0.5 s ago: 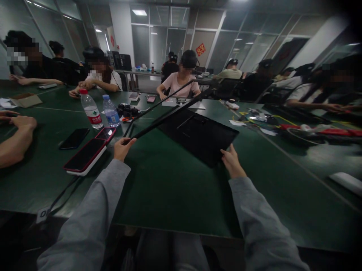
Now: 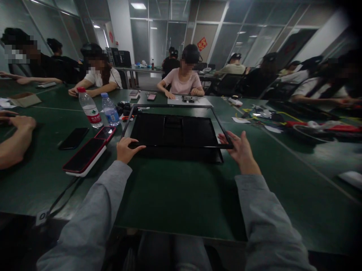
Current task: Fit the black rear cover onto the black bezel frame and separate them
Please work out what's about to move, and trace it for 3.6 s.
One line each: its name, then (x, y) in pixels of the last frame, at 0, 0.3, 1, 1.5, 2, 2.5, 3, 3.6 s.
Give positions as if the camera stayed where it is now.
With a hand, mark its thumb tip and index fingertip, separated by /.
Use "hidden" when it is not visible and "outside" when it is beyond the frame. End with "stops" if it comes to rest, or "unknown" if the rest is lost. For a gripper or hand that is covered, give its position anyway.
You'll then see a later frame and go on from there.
black rectangular bezel frame: (176, 126) (175, 132) (174, 136) (174, 137) (172, 137) (172, 137) (172, 137) (176, 144)
black plastic rear cover: (175, 135) (175, 135) (174, 137) (174, 137) (172, 138) (172, 138) (172, 138) (176, 145)
left hand: (144, 146)/(138, 143) (146, 150)/(141, 147) (146, 151)/(143, 148) (131, 142)/(130, 138) (131, 139)/(126, 134) (140, 144)/(136, 136) (129, 140)/(127, 138) (131, 140)/(127, 144)
right hand: (238, 132)/(225, 134) (217, 142)/(220, 135) (217, 146)/(219, 138) (216, 145)/(219, 140) (217, 144)/(221, 136) (194, 146)/(199, 134) (214, 144)/(221, 136) (218, 151)/(218, 146)

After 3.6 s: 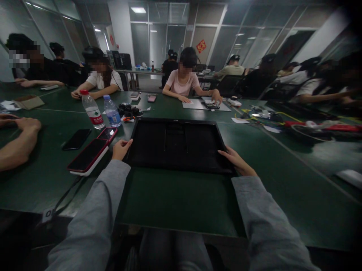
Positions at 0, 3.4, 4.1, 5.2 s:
black rectangular bezel frame: (176, 144) hidden (173, 137) (173, 144)
black plastic rear cover: (176, 145) (272, 144) stops
left hand: (132, 141)/(129, 144) (125, 138)/(118, 144) (133, 142)/(132, 141) (134, 146)/(133, 143)

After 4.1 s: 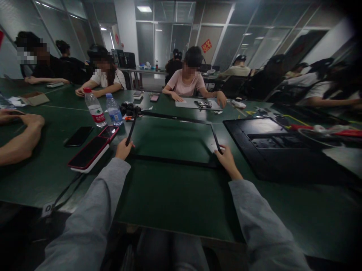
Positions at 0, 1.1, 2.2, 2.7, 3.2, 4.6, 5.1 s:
black rectangular bezel frame: (174, 138) (174, 145) (176, 142) (174, 142) (175, 142) (177, 135) (175, 111)
left hand: (134, 141)/(133, 140) (134, 145)/(134, 142) (137, 146)/(137, 137) (135, 146)/(136, 137) (135, 146)/(137, 137) (148, 151)/(144, 148) (143, 142)/(140, 141)
right hand: (215, 150)/(219, 145) (215, 151)/(216, 147) (219, 155)/(218, 147) (219, 155)/(215, 147) (219, 155)/(215, 147) (300, 171)/(333, 166) (264, 169)/(297, 177)

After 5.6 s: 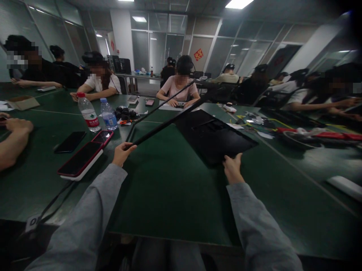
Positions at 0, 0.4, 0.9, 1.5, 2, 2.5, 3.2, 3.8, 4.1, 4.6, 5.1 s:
black rectangular bezel frame: (169, 113) (181, 125) (178, 132) (177, 140) (171, 139) (172, 139) (172, 141) (171, 140) (171, 140) (171, 141) (174, 147)
black plastic rear cover: (212, 136) (180, 141) (177, 140) (177, 141) (171, 140) (172, 139) (172, 142) (171, 141) (171, 141) (171, 142) (174, 147)
left hand: (137, 146)/(133, 144) (141, 149)/(136, 147) (146, 153)/(142, 148) (147, 153)/(145, 148) (131, 145)/(130, 141) (130, 145)/(129, 142) (130, 144)/(128, 143) (139, 145)/(135, 135) (142, 148)/(139, 137) (130, 143)/(127, 142) (130, 143)/(128, 146)
right hand: (222, 152)/(238, 144) (215, 154)/(214, 146) (220, 149)/(222, 141) (218, 158)/(219, 148) (212, 152)/(212, 144) (213, 151)/(214, 143) (213, 151)/(213, 145) (197, 149)/(205, 138) (188, 152)/(198, 139) (210, 149)/(220, 143) (215, 153)/(217, 149)

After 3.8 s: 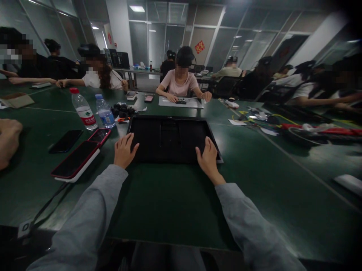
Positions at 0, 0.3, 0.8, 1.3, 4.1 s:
black rectangular bezel frame: (171, 139) (171, 139) (171, 140) (174, 146) (211, 120)
black plastic rear cover: (171, 140) (171, 140) (171, 141) (175, 146) (272, 149)
left hand: (137, 144)/(134, 134) (141, 147)/(137, 136) (128, 142)/(126, 141) (128, 142)/(127, 145) (124, 139)/(119, 138)
right hand: (198, 149)/(208, 137) (189, 152)/(199, 138) (212, 148)/(222, 142) (217, 152)/(219, 147) (248, 149)/(267, 138)

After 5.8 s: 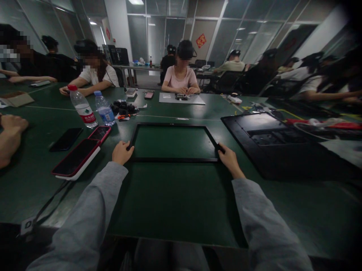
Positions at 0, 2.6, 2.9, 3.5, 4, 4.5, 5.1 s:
black rectangular bezel frame: (173, 142) (176, 118) (182, 122) (180, 133) (180, 136) (175, 138) (175, 138)
black plastic rear cover: (274, 144) (216, 132) (183, 136) (180, 135) (180, 136) (175, 139) (175, 138)
left hand: (133, 147)/(132, 144) (139, 144)/(135, 143) (142, 147)/(137, 144) (149, 151)/(145, 148) (145, 144)/(139, 135) (132, 142)/(130, 139) (133, 141)/(130, 139)
right hand: (219, 151)/(217, 144) (236, 152)/(248, 141) (229, 144)/(231, 139) (226, 146)/(229, 137) (225, 149)/(226, 140) (221, 147)/(223, 140) (221, 147)/(222, 141)

